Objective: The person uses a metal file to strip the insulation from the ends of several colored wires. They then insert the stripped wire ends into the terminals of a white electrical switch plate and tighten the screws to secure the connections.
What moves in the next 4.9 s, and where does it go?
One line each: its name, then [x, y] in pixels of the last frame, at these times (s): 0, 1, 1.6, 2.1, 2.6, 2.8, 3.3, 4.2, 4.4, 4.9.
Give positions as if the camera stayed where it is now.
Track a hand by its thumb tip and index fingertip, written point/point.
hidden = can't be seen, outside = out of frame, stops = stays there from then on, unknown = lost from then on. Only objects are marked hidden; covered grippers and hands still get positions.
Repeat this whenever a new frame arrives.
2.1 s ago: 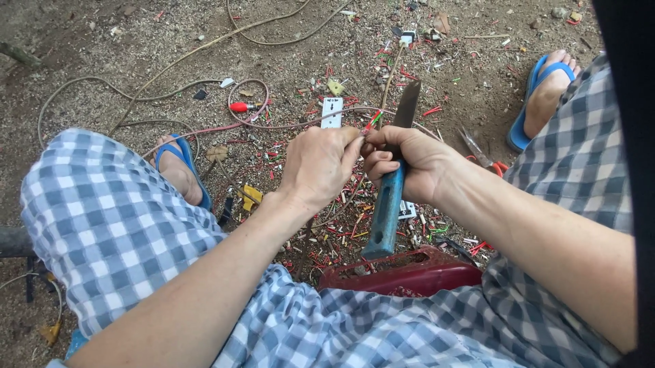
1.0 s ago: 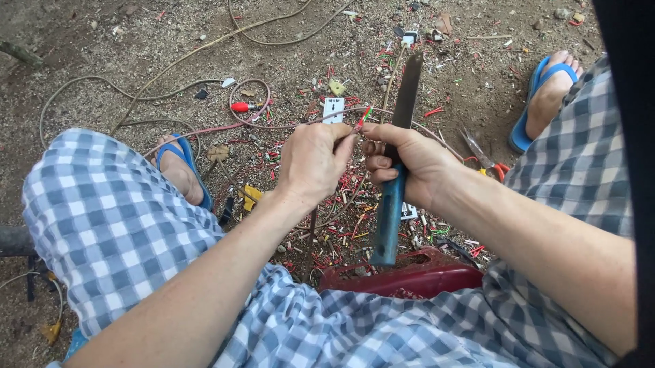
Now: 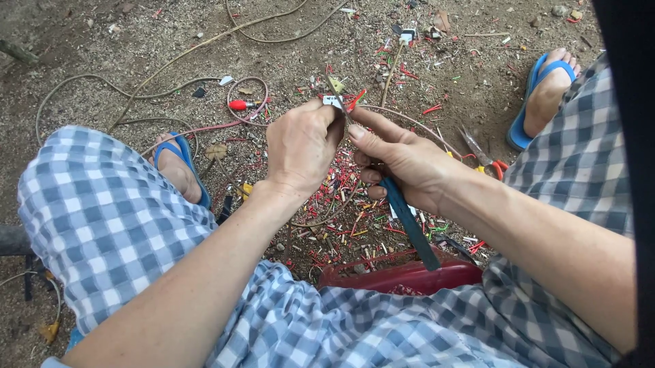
metal file blade with blue handle: [382, 176] [400, 185] [397, 141] [398, 143] [395, 145] [397, 149] [394, 118] [466, 101] [478, 111] [433, 125]
brown cable with colored wire ends: [346, 112] [314, 194] [312, 221] [326, 195] [313, 207] [300, 218] [297, 193] [312, 195] [319, 186] [315, 180]
left hand: [340, 117]/[340, 127] [335, 129]/[342, 140] [350, 142]/[358, 147] [350, 138]/[363, 148] [346, 146]/[352, 154] [347, 142]/[353, 155] [350, 125]/[357, 147] [342, 114]/[372, 116] [339, 114]/[364, 113] [346, 130]/[350, 124]
right hand: [353, 124]/[349, 110] [347, 126]/[343, 119] [360, 136]/[370, 139] [367, 136]/[376, 136] [362, 140]/[370, 141] [362, 137]/[373, 140] [359, 134]/[375, 131] [445, 85]/[450, 84] [456, 105]/[459, 110] [393, 119]/[397, 117]

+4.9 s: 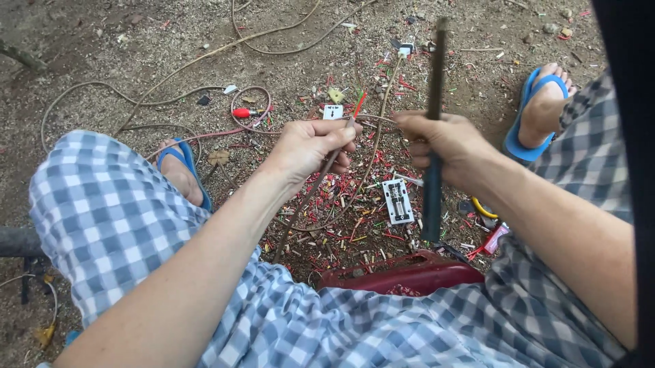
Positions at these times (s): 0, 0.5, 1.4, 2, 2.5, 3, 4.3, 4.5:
metal file blade with blue handle: [434, 128] [397, 141] [370, 167] [381, 163] [387, 166] [386, 167] [395, 141] [393, 146]
brown cable with colored wire ends: [320, 179] [338, 187] [335, 205] [341, 203] [353, 211] [362, 213] [356, 204] [357, 197]
left hand: [351, 131]/[354, 126] [356, 152]/[357, 151] [349, 148]/[342, 142] [343, 143]/[343, 134] [345, 149]/[345, 138] [344, 157]/[343, 153] [324, 134]/[325, 136] [342, 133]/[343, 125]
right hand: [396, 122]/[399, 120] [361, 137]/[368, 139] [338, 169]/[346, 171] [352, 159]/[355, 161] [359, 163]/[362, 165] [360, 171]/[359, 163] [364, 139]/[366, 136] [361, 144]/[366, 140]

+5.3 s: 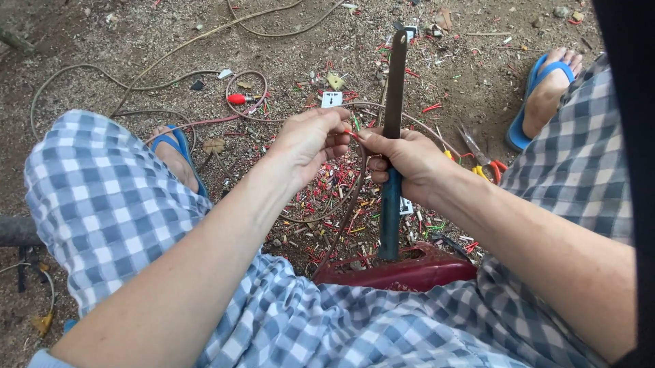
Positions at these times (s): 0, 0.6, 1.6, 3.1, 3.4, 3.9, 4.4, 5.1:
metal file blade with blue handle: [392, 143] [385, 142] [393, 145] [390, 152] [389, 151] [395, 146] [404, 151] [377, 167]
brown cable with colored wire ends: [355, 196] [353, 200] [356, 201] [353, 204] [354, 203] [352, 191] [349, 190] [332, 208]
left hand: [341, 126]/[346, 113] [351, 127]/[345, 110] [355, 130]/[344, 114] [353, 137]/[338, 121] [354, 135]/[337, 123] [353, 121]/[349, 118] [371, 126]/[369, 124] [376, 144]/[380, 161]
right hand: [362, 134]/[363, 135] [360, 140]/[363, 143] [358, 145]/[359, 148] [355, 150]/[357, 152] [358, 149]/[359, 151] [368, 132]/[371, 140] [373, 123]/[374, 130] [382, 132]/[387, 135]

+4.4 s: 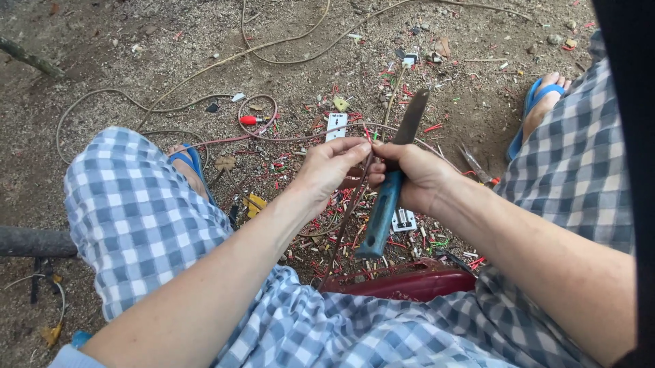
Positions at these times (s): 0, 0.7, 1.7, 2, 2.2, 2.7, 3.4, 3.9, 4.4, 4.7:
metal file blade with blue handle: [394, 169] [399, 171] [406, 176] [442, 183] [457, 179] [466, 174] [455, 201] stops
brown cable with colored wire ends: [351, 204] [335, 221] [316, 235] [305, 222] [307, 220] [317, 204] [319, 196] [313, 204] [306, 207] [310, 195]
white electrical switch plate: [403, 217] [403, 217] [403, 217] [403, 217] [403, 217] [403, 217] [403, 217] [357, 139] [333, 81] [374, 90]
left hand: [371, 144]/[369, 143] [376, 160]/[380, 177] [369, 162]/[376, 176] [336, 130]/[349, 146] [338, 134]/[349, 147] [324, 123]/[336, 142] [333, 115]/[355, 135] [334, 119]/[354, 139] [322, 121]/[343, 132] [316, 118]/[346, 124]
right hand: [373, 142]/[373, 147] [381, 150]/[386, 153] [382, 158]/[391, 161] [431, 167]/[432, 166] [453, 171]/[450, 173] [461, 183]/[465, 180] [399, 201]/[421, 199] [398, 203]/[422, 194] [391, 166]/[392, 165] [383, 118]/[383, 117]

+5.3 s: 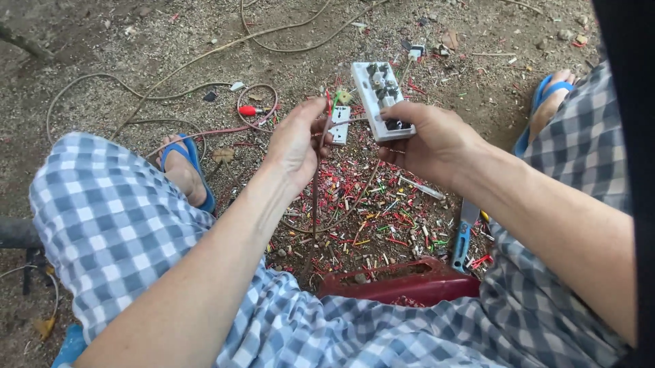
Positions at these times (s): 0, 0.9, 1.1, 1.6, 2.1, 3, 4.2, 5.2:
brown cable with colored wire ends: [315, 184] [319, 196] [324, 191] [326, 191] [330, 188] [338, 190] [331, 173] [331, 180]
white electrical switch plate: [383, 100] [342, 104] [340, 110] [336, 110] [339, 110] [346, 116] [359, 83] [361, 97]
left hand: [323, 98]/[325, 101] [332, 123]/[338, 109] [331, 125]/[336, 110] [321, 126]/[326, 112] [309, 157]/[313, 146] [328, 116]/[333, 106] [331, 90]/[338, 89] [328, 95]/[328, 103]
right hand: [383, 116]/[389, 113] [353, 105]/[350, 107] [348, 110]/[348, 109] [347, 114]/[347, 107] [348, 109]/[346, 108] [355, 105]/[350, 88] [378, 85]/[358, 91] [372, 101]/[360, 114]

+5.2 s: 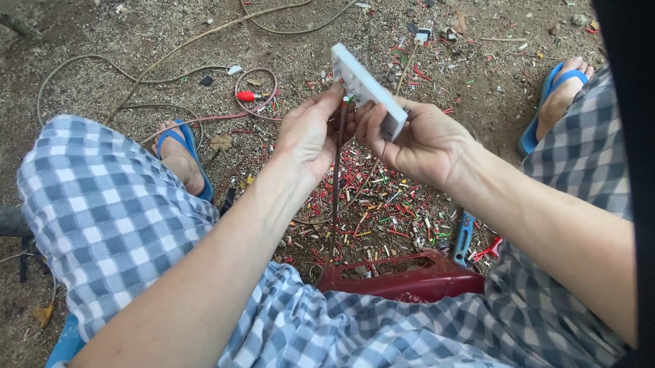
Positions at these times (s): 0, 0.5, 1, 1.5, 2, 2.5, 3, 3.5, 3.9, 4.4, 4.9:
brown cable with colored wire ends: [337, 174] [340, 183] [352, 181] [353, 185] [359, 182] [351, 189] [358, 190] [360, 184] [361, 188] [360, 189] [350, 192]
white electrical switch plate: [368, 90] [359, 108] [357, 105] [350, 107] [357, 101] [342, 114] [345, 118] [341, 117] [343, 121] [349, 114] [346, 122]
left hand: [338, 85]/[337, 94] [338, 104]/[338, 101] [334, 96]/[334, 88] [324, 96]/[333, 86] [335, 85]/[351, 77] [320, 93]/[339, 92] [327, 98]/[347, 100] [323, 92]/[344, 94] [326, 97]/[349, 98] [332, 91]/[350, 88] [329, 98]/[340, 96]
right hand: [385, 93]/[370, 107] [384, 104]/[370, 103] [377, 89]/[370, 78] [368, 92]/[364, 79] [375, 91]/[371, 75] [367, 95]/[360, 90] [362, 89]/[362, 87] [365, 81]/[360, 85] [364, 86]/[364, 89] [365, 85]/[368, 83] [368, 101]/[368, 98]

